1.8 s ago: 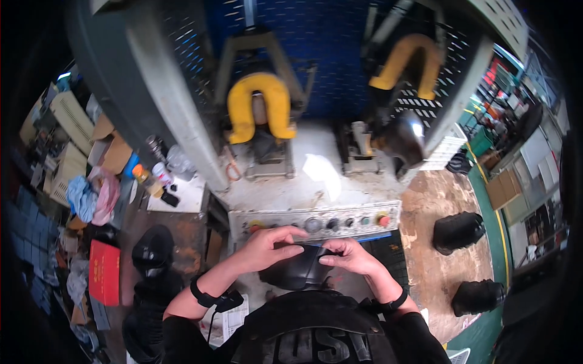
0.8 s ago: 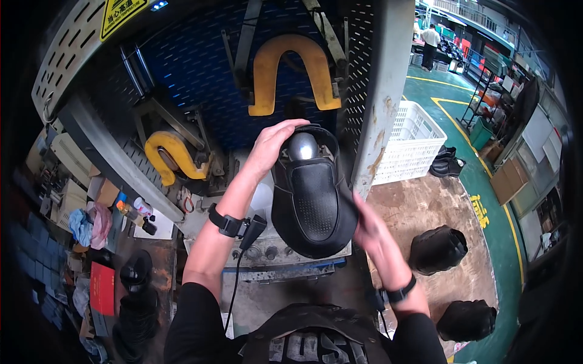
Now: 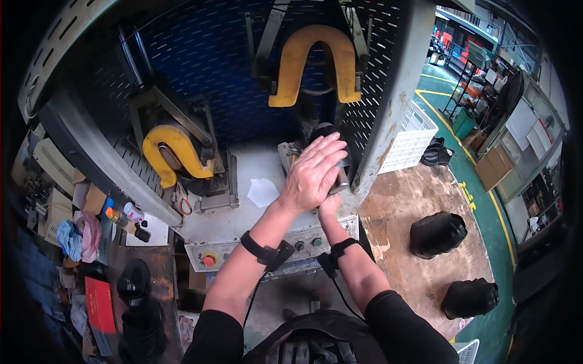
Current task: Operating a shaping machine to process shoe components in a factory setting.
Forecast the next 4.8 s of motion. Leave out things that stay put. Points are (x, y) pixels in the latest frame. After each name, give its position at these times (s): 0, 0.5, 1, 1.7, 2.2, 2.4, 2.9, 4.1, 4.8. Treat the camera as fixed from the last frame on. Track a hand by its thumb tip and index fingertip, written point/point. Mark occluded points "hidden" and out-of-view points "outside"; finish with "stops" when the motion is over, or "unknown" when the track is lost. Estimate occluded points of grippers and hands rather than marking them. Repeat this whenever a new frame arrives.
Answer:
black leather shoe upper: (332, 162) (329, 160) (321, 134) (304, 139) stops
black leather shoe upper: (182, 168) (182, 168) (182, 168) (239, 272) (361, 253) (423, 241) (453, 228) hidden (430, 229)
left hand: (321, 166)/(327, 154) (288, 225)/(293, 211) (156, 203)/(151, 195) (258, 307)/(268, 295) (334, 312)/(341, 301) (381, 291)/(389, 283) (440, 226)/(453, 215) (132, 298)/(132, 296) (114, 281)/(116, 281)
right hand: (316, 180)/(312, 180) (331, 177)/(326, 177) (313, 150)/(309, 154) (283, 251)/(264, 263) (378, 262)/(366, 253) (427, 257)/(418, 245) (453, 240)/(462, 232) (300, 247)/(299, 235) (245, 265)/(241, 260)

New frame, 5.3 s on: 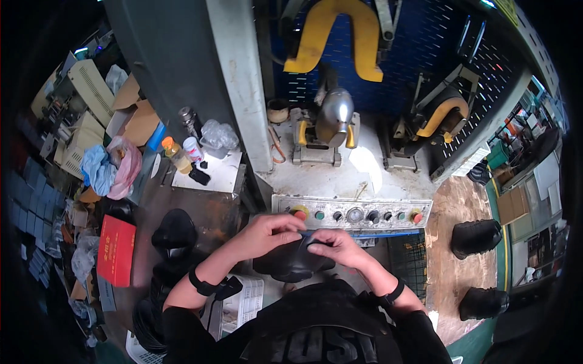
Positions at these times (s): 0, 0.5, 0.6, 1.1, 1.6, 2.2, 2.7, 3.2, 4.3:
black leather shoe upper: (435, 126) (435, 126) (435, 126) (435, 126) (435, 126) (435, 126) (435, 126) (435, 126) (445, 189)
black leather shoe upper: (291, 259) (339, 147) (336, 149) (337, 155) (332, 151) (343, 134) (343, 122) (336, 107) (330, 116)
left hand: (294, 243)/(302, 229) (332, 65)/(339, 71) (329, 66)/(337, 77) (335, 99)/(341, 98) (342, 105)/(349, 100) (322, 151)/(328, 133) (293, 201)/(300, 194) (280, 214)/(285, 208) (450, 194)/(458, 185)
right hand: (310, 249)/(307, 242) (358, 89)/(352, 91) (353, 96)/(349, 99) (346, 180)/(329, 177) (344, 167)/(332, 161) (333, 146)/(334, 144) (335, 133)/(339, 135) (331, 127)/(334, 130) (450, 224)/(443, 223)

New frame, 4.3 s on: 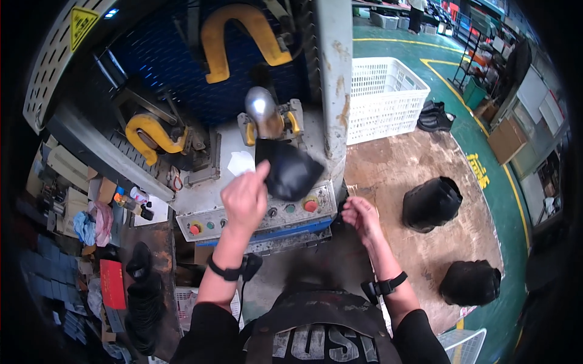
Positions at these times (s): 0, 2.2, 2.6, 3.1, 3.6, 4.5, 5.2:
black leather shoe upper: (288, 170) (435, 200) stops
black leather shoe upper: (139, 261) (139, 261) (138, 262) (187, 250) (258, 132) (256, 144) (299, 122)
left hand: (262, 180)/(265, 166) (185, 266)/(186, 258) (141, 278)/(139, 273) (194, 257)/(201, 242) (232, 72)/(251, 71) (261, 113)/(269, 101) (239, 194)/(242, 187)
right hand: (355, 201)/(345, 202) (462, 171)/(470, 171) (392, 188)/(396, 179) (223, 257)/(222, 232) (282, 82)/(283, 85) (308, 159)/(298, 158) (321, 152)/(321, 154)

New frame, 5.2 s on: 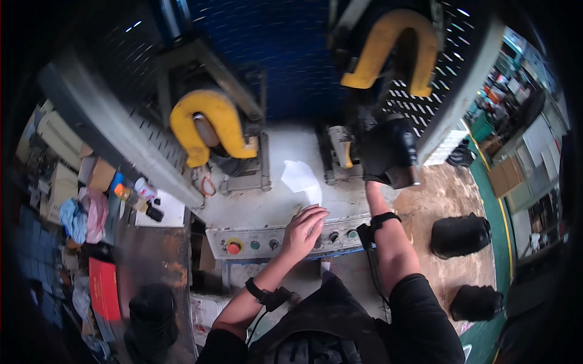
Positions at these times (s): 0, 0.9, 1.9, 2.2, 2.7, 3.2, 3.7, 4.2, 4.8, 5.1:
black leather shoe upper: (221, 150) (217, 161) (453, 283) (505, 312) (489, 311) (485, 308) hidden hidden (481, 306) (481, 306)
black leather shoe upper: (387, 150) (377, 129) stops
black leather shoe upper: hidden hidden hidden hidden hidden hidden (150, 312) (146, 304) (235, 330) (211, 256)
left hand: (320, 221)/(324, 212) (235, 196)/(230, 194) (411, 326)/(425, 319) (481, 324)/(493, 321) (491, 306)/(498, 301) (318, 300)/(321, 296) (182, 315)/(181, 309) (137, 298)/(136, 296) (245, 301)/(251, 291) (190, 221)/(197, 182)
right hand: (379, 178)/(375, 177) (368, 169)/(359, 176) (461, 292)/(456, 282) (503, 322)/(504, 315) (489, 310)/(500, 310) (496, 307)/(504, 309) (394, 279)/(395, 269) (331, 281)/(328, 277) (269, 308)/(265, 298) (232, 183)/(229, 173)

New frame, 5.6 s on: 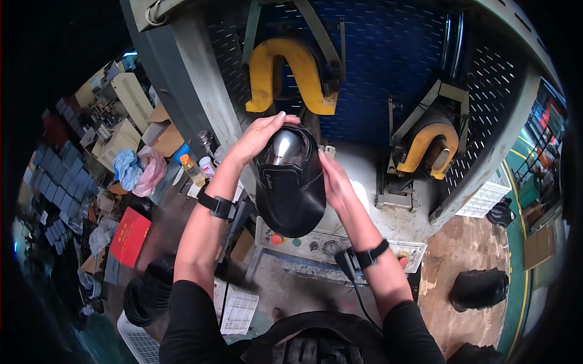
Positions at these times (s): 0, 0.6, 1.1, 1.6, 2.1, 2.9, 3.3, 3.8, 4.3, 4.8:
black leather shoe upper: (424, 159) (424, 159) (424, 159) (424, 159) (424, 159) (424, 159) (412, 276) (420, 301) (496, 296) (493, 288)
black leather shoe upper: (291, 185) (289, 174) (298, 157) (341, 161) (334, 140) (298, 148) stops
left hand: (286, 114)/(299, 124) (284, 142)/(298, 135) (287, 178)/(294, 159) (262, 225)/(270, 224) (258, 233)/(267, 234) (413, 182)/(414, 172) (402, 263)/(423, 256) (395, 343)/(408, 340) (460, 323)/(473, 322) (495, 282)/(506, 276)
right hand: (322, 154)/(312, 154) (326, 190)/(312, 191) (334, 190)/(336, 191) (338, 166)/(343, 169) (333, 159)/(336, 162) (372, 247)/(364, 246) (443, 267)/(428, 267) (428, 317)/(423, 303) (497, 315)/(500, 302) (494, 296)/(511, 289)

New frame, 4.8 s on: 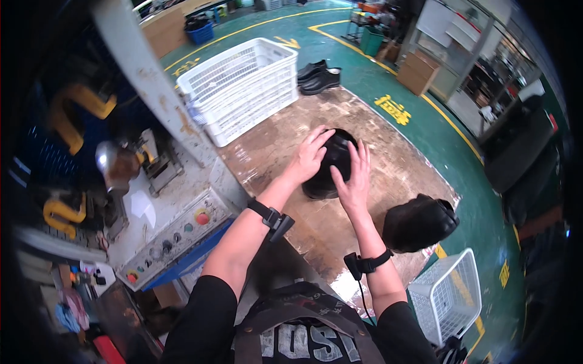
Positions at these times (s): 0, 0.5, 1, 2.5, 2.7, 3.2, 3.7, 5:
black leather shoe upper: (77, 221) (77, 221) (77, 221) (77, 221) (77, 221) (77, 221) (77, 221) (86, 238)
black leather shoe upper: (137, 352) (137, 352) (140, 352) (148, 191) (139, 192) (144, 188) (187, 144) (176, 120)
left hand: (325, 154)/(335, 137) (201, 293)/(201, 286) outside/(140, 363) (97, 130)/(115, 131) (98, 136)/(114, 135) (105, 161)/(113, 151) (126, 203)/(123, 186) (94, 259)/(88, 250)
right hand: (335, 168)/(353, 144) (344, 129)/(359, 112) (233, 197)/(227, 184) (140, 133)/(140, 140) (161, 170)/(155, 178) (181, 193)/(173, 193) (190, 162)/(196, 160) (189, 154)/(188, 163)

